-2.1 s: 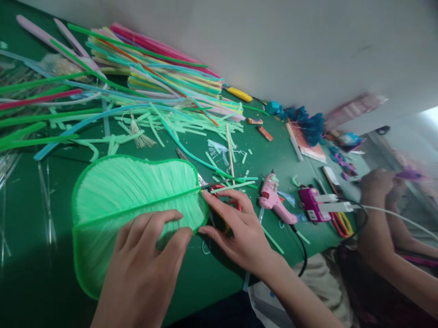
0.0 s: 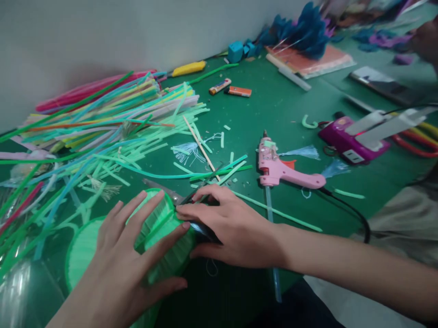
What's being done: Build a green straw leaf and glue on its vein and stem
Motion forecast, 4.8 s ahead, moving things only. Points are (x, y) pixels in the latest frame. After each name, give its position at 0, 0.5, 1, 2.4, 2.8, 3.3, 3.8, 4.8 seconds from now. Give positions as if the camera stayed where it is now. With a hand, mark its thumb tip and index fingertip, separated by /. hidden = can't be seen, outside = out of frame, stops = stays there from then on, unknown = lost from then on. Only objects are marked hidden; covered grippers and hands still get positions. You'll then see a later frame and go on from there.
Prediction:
green straw leaf with wire stem: (133, 260) (134, 266) (134, 263) (124, 276) (125, 274) (123, 274) (118, 277) (116, 286)
left hand: (178, 265)/(186, 227) (142, 233)/(143, 228) (160, 227)/(171, 211) (164, 225)/(163, 208) (163, 231)/(174, 217) (163, 232)/(174, 220) (162, 231)/(177, 218) (164, 228)/(177, 220)
right hand: (192, 253)/(178, 210) (189, 255)/(174, 213) (188, 249)/(175, 218) (189, 246)/(175, 226) (190, 249)/(176, 223) (191, 244)/(180, 226) (190, 247)/(181, 230) (190, 242)/(183, 237)

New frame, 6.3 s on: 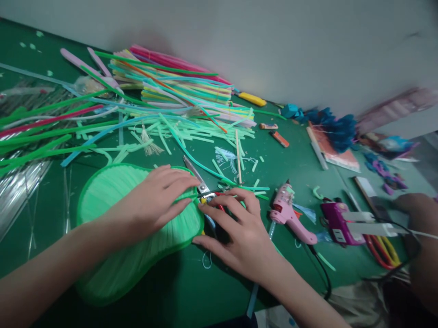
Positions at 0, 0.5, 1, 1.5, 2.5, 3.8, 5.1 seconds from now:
green straw leaf with wire stem: (136, 228) (135, 229) (135, 228) (135, 229) (133, 229) (124, 224) (151, 183)
left hand: (190, 201)/(200, 187) (188, 201)/(198, 191) (194, 200)/(197, 194) (192, 198)/(196, 196) (185, 220)/(199, 210) (172, 239)/(190, 195) (95, 130)/(119, 135)
right hand: (196, 238)/(200, 206) (195, 237)/(197, 203) (195, 239)/(195, 205) (194, 240)/(194, 203) (197, 236)/(194, 206) (189, 232)/(192, 205) (251, 240)/(250, 187)

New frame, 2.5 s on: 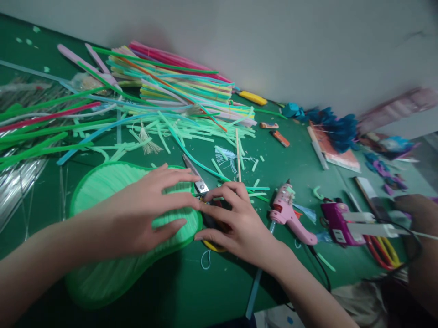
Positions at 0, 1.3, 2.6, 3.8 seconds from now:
green straw leaf with wire stem: (130, 230) (122, 224) (147, 182) (167, 245)
left hand: (184, 220)/(198, 210) (170, 240)/(188, 194) (86, 126)/(115, 133) (86, 208)/(110, 189)
right hand: (195, 237)/(193, 206) (188, 232)/(191, 205) (251, 242)/(250, 187) unknown

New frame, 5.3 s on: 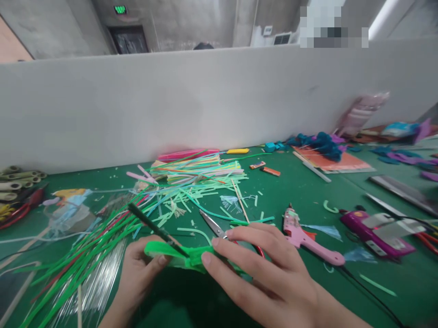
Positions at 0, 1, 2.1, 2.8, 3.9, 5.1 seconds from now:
green straw leaf with wire stem: (195, 258) (196, 266) (204, 265) stops
left hand: (169, 251)/(173, 252) (192, 266)/(195, 261) (193, 266)/(198, 263) (194, 267)/(199, 262) (194, 270)/(196, 253) (192, 268)/(192, 246)
right hand: (227, 271)/(210, 264) (207, 282)/(203, 239) (218, 268)/(210, 256) (209, 278)/(207, 255) (238, 257)/(231, 251) (219, 273)/(216, 249)

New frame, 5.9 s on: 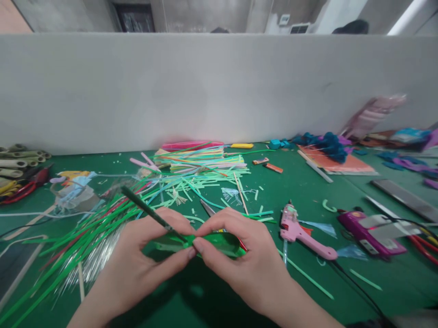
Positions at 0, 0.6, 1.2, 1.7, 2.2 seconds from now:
green straw leaf with wire stem: (197, 244) (201, 243) (200, 243) (203, 237) (176, 244)
left hand: (189, 245)/(195, 236) (189, 246)/(195, 237) (189, 247)/(193, 238) (203, 237)/(204, 219) (169, 234)/(169, 228)
right hand: (198, 239)/(196, 238) (227, 244)/(218, 245) (225, 238)/(222, 250) (261, 241)/(255, 239) (239, 250)/(227, 226)

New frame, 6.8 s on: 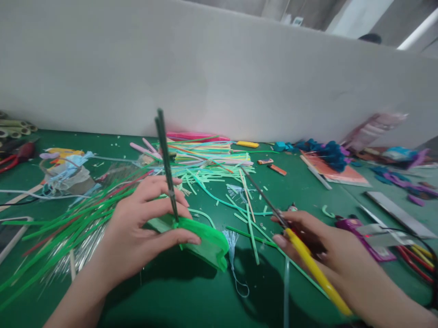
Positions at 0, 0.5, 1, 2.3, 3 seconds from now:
green straw leaf with wire stem: (192, 239) (191, 224) (190, 233) (185, 246) (196, 262)
scissors with red and yellow handles: (287, 229) (237, 224) (246, 225) stops
left hand: (201, 232)/(190, 223) (174, 190)/(167, 187) (163, 192)/(159, 189) (162, 190)/(156, 191) (167, 212)/(168, 204)
right hand: (274, 238)/(274, 230) (247, 228)/(241, 213) (253, 220)/(246, 248) (238, 238)/(232, 231) (184, 288)/(196, 250)

